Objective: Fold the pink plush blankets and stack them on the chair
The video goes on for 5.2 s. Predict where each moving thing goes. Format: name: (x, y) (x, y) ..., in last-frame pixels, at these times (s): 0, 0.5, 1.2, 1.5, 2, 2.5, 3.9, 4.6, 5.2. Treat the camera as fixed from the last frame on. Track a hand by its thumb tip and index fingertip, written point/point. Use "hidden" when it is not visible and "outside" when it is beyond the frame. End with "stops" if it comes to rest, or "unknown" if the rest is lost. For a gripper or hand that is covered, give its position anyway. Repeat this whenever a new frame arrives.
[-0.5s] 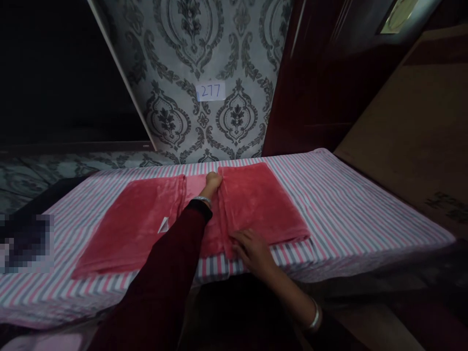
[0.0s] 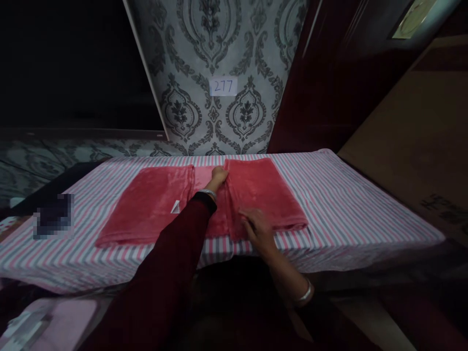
pink plush blanket: (218, 205) (208, 202) (209, 200) (206, 202) (205, 203) (206, 200) (214, 203) (204, 204) (204, 203)
left hand: (230, 172)/(227, 174) (234, 189)/(229, 180) (235, 223)/(236, 203) (234, 221)/(230, 201) (233, 223)/(229, 201) (239, 191)/(244, 184) (223, 159)/(222, 155) (221, 189)/(213, 178) (220, 227)/(232, 217)
right hand: (241, 221)/(233, 215) (266, 230)/(259, 222) (252, 221)/(249, 216) (263, 200)/(258, 195) (245, 225)/(241, 221) (238, 222)/(235, 207) (245, 223)/(239, 219) (270, 186)/(270, 181) (256, 234)/(248, 221)

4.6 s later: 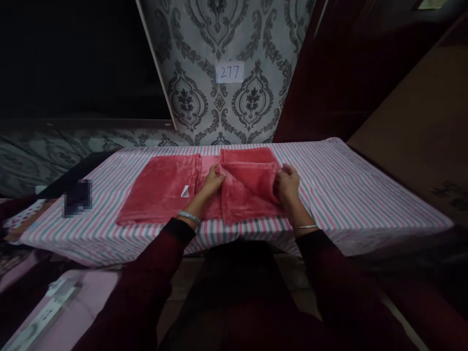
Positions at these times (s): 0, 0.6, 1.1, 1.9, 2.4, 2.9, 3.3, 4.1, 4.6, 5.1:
left hand: (227, 175)/(219, 166) (225, 209)/(237, 200) (226, 206)/(233, 205) (224, 198)/(220, 205) (223, 200)/(220, 207) (221, 202)/(221, 202) (224, 208)/(230, 202) (219, 208)/(226, 203) stops
right hand: (275, 172)/(275, 167) (260, 217)/(252, 205) (264, 206)/(256, 202) (247, 206)/(240, 200) (257, 205)/(253, 193) (269, 208)/(262, 207) (264, 207)/(258, 206) (270, 175)/(272, 168) (238, 208)/(227, 198) (236, 203)/(228, 196)

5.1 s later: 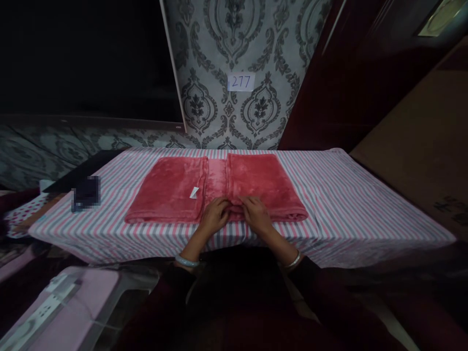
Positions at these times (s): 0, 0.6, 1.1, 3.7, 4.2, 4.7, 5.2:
left hand: (226, 211)/(233, 207) (224, 212)/(229, 211) (242, 186)/(244, 177) (210, 170)/(209, 167) (198, 178)/(198, 172) (213, 206)/(209, 191) (210, 207)/(211, 195)
right hand: (243, 206)/(235, 199) (235, 210)/(228, 201) (234, 214)/(226, 206) (222, 218)/(221, 204) (224, 218)/(222, 203) (224, 211)/(222, 201) (216, 207)/(219, 194)

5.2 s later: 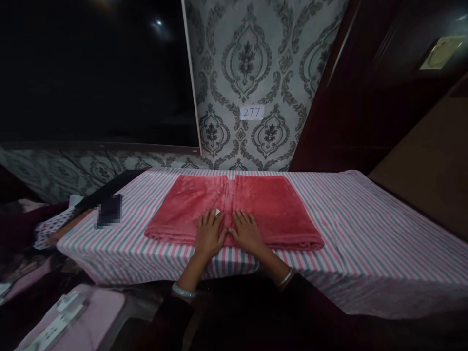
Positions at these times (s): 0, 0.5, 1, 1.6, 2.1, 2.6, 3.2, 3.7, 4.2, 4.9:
pink plush blanket: (231, 209) (230, 211) (230, 211) (230, 213) (231, 216) (232, 216) (233, 215) (232, 208) (265, 211) (270, 207)
left hand: (223, 229)/(224, 216) (233, 241)/(244, 234) (235, 244)/(243, 235) (237, 246)/(243, 237) (223, 232)/(220, 215) (224, 234)/(222, 217) (171, 207)/(168, 203) (178, 193)/(174, 195) (285, 192)/(284, 190) (243, 198)/(236, 194)
right hand: (229, 229)/(231, 215) (241, 213)/(239, 202) (232, 188)/(233, 179) (229, 190)/(229, 184) (216, 192)/(218, 184) (213, 191)/(216, 183) (204, 211)/(211, 200) (203, 207)/(211, 199) (291, 188)/(275, 188) (293, 197)/(291, 194)

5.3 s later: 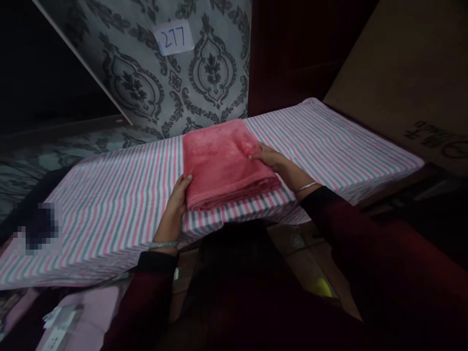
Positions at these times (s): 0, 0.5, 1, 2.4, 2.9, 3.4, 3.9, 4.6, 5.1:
pink plush blanket: (225, 164) (227, 164) (226, 162) (194, 172) (202, 177) (200, 180) (202, 182) (198, 181) (198, 181)
left hand: (193, 174)/(193, 170) (197, 179)/(197, 176) (195, 185)/(193, 182) (144, 174)/(142, 169) (157, 185)/(151, 182) (153, 205)/(152, 200) (154, 217)/(153, 216) (135, 216)/(136, 202) (184, 159)/(175, 152)
right hand: (247, 155)/(244, 141) (253, 161)/(262, 144) (255, 156)/(256, 147) (241, 130)/(247, 127) (256, 172)/(255, 173) (250, 179)/(249, 179) (246, 184)/(254, 184) (252, 168)/(254, 162) (206, 149)/(208, 143)

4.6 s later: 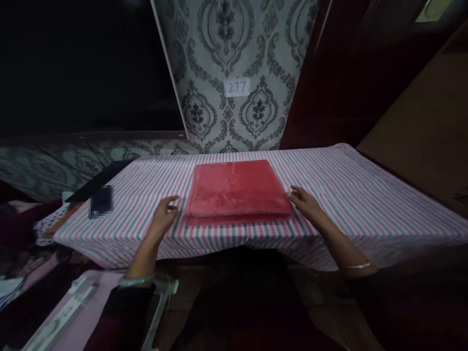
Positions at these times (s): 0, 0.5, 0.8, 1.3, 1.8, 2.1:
left hand: (179, 207)/(180, 197) (223, 171)/(216, 164) (221, 174)/(216, 168) (211, 172)/(211, 168) (214, 173)/(210, 166) (221, 207)/(216, 190)
right hand: (285, 191)/(286, 187) (243, 167)/(245, 162) (245, 172)/(247, 167) (247, 172)/(247, 166) (248, 172)/(250, 165) (248, 201)/(248, 187)

